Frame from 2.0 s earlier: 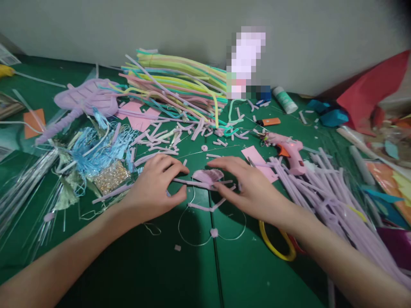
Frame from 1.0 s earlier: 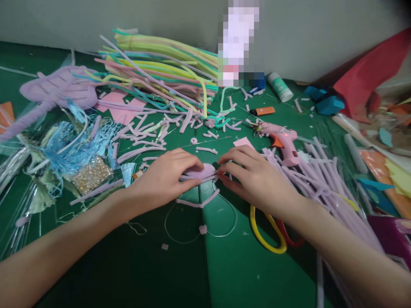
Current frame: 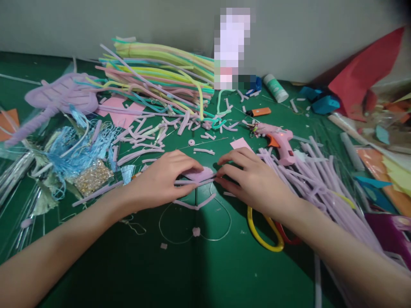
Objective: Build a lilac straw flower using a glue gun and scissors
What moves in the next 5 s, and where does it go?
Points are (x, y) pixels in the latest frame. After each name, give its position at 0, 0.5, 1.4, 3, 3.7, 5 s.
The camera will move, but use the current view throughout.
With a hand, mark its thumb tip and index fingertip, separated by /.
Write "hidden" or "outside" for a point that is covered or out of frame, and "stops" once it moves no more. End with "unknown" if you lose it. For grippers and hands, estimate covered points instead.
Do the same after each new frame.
long lilac straw: hidden hidden hidden outside (304, 185) (301, 198)
left hand: (197, 183)/(204, 173) (193, 178)/(200, 172) (184, 173)/(182, 173) (175, 165)/(179, 164) (181, 194)/(182, 189) (178, 181)/(185, 187)
right hand: (219, 176)/(217, 177) (219, 179)/(218, 181) (280, 181)/(279, 183) (365, 127)/(309, 121) (234, 190)/(230, 191) (222, 193)/(217, 195)

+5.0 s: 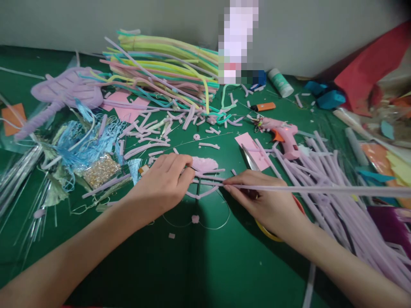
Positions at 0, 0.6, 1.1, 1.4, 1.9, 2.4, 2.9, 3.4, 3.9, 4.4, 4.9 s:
lilac straw flower on a wire frame: (202, 173) (203, 176) (198, 177) (198, 178) (197, 177) stops
long lilac straw: (308, 189) (302, 177) (284, 109) (288, 112) (295, 160) (291, 148) (264, 110) (258, 103) (190, 93) (196, 91) (237, 100)
left hand: (185, 174)/(191, 180) (189, 178)/(193, 179) (197, 173)/(195, 167) (189, 183)/(195, 171) (189, 179)/(192, 177) (189, 179)/(195, 170) (187, 176)/(184, 181) (196, 181)/(190, 184) (196, 175)/(189, 178) (192, 173)/(191, 175) (187, 182)/(190, 180)
right hand: (229, 186)/(223, 187) (221, 181)/(214, 183) (211, 183)/(203, 184) (213, 183)/(206, 183) (211, 179)/(207, 186) (206, 179)/(201, 182) (207, 178)/(205, 184) (203, 175)/(202, 181) (208, 174)/(204, 179) (214, 174)/(206, 183) (209, 178)/(204, 183)

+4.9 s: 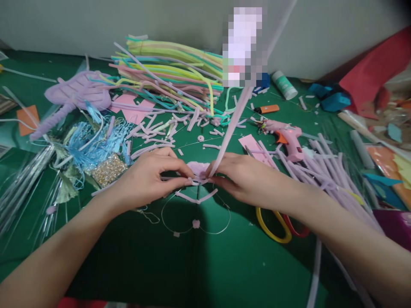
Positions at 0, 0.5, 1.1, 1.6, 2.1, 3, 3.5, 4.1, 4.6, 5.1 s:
lilac straw flower on a wire frame: (198, 178) (198, 178) (197, 180) (197, 181) (198, 176) (202, 167) (203, 171) (203, 174) (209, 172) (210, 171)
long lilac straw: (241, 103) (225, 102) (175, 97) (130, 131) (123, 147) (151, 123) (149, 131) (118, 148) (140, 179) (144, 185)
left hand: (191, 182)/(195, 180) (196, 177)/(199, 178) (195, 174)/(199, 170) (194, 181)/(200, 174) (189, 179)/(183, 180) (197, 167)/(187, 169) (189, 164)/(177, 167) (176, 159)/(181, 142) (203, 186)/(204, 172) (216, 226)/(208, 169)
right hand: (213, 178)/(208, 183) (212, 178)/(205, 178) (205, 179)/(207, 176) (205, 174)/(204, 178) (212, 180)/(210, 184) (216, 173)/(213, 181) (223, 177)/(223, 182) (223, 184)/(223, 182) (222, 171)/(218, 170) (230, 173)/(225, 174)

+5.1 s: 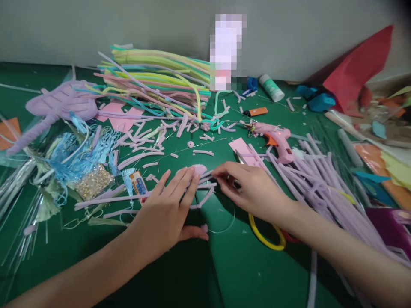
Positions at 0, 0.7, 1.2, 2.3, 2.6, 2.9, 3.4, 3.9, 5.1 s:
long lilac straw: (132, 198) (134, 200) (132, 200) (118, 212) (127, 200) (130, 196) (132, 190) (129, 197) (130, 199)
left hand: (209, 236)/(199, 177) (208, 255)/(203, 180) (209, 253)/(204, 180) (189, 189)/(190, 185) (190, 185)/(193, 183) (189, 185)/(194, 181) (186, 183)/(191, 188) (190, 188)/(189, 188) (201, 224)/(194, 181)
right hand: (220, 180)/(216, 181) (210, 182)/(205, 174) (212, 181)/(212, 180) (201, 190)/(204, 192) (199, 185)/(201, 186) (199, 183)/(201, 185) (207, 182)/(203, 189) (206, 184)/(205, 184) (206, 183)/(200, 183)

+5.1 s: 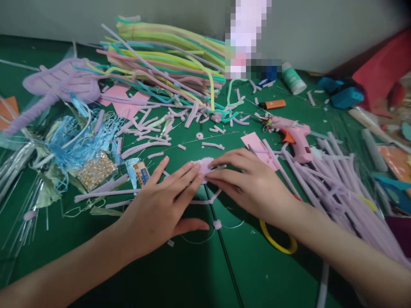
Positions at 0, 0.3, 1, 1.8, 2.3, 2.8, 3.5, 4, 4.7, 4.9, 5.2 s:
long lilac straw: (134, 191) (132, 192) (116, 197) (85, 204) (97, 200) (105, 187) (107, 190) (105, 192) stops
scissors with yellow and red handles: (274, 221) (274, 221) (274, 221) (274, 221) (310, 222) outside (205, 286) (205, 262) (203, 258) (201, 257) (199, 254)
left hand: (208, 221)/(202, 176) (211, 228)/(204, 180) (184, 188)/(188, 171) (165, 190)/(165, 192) (173, 187)/(173, 187) (176, 184)/(175, 182) (178, 182)/(178, 181) stops
right hand: (215, 179)/(208, 178) (213, 187)/(209, 188) (212, 189)/(202, 180) (297, 201)/(297, 182) (282, 223)/(276, 195) (225, 275)/(212, 266) (192, 233)/(214, 269) (193, 219)/(216, 252) (191, 216)/(211, 243) (188, 216)/(210, 242) (186, 218)/(209, 240)

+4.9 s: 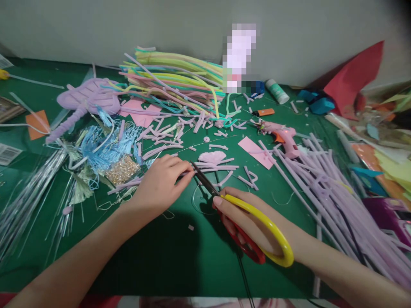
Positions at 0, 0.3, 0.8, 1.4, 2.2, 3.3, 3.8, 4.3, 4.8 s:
lilac straw flower on a wire frame: (213, 165) (213, 165) (213, 165) (213, 165) (229, 155) (235, 159) (235, 159) (234, 157) (235, 156)
long lilac straw: (134, 185) (133, 185) (133, 188) (136, 183) (164, 145) (189, 175) (191, 177) (188, 173) (189, 173)
scissors with yellow and red handles: (229, 210) (228, 209) (235, 209) (263, 203) (295, 197) stops
left hand: (194, 172)/(192, 176) (194, 173)/(192, 177) (193, 171)/(190, 176) (212, 176)/(207, 146) (243, 170)/(225, 157) (220, 156)/(221, 161) (215, 158)/(220, 161) (212, 157)/(217, 160) (212, 158)/(217, 160)
right hand: (208, 198)/(227, 217) (207, 199)/(226, 216) (217, 199)/(235, 212) unknown

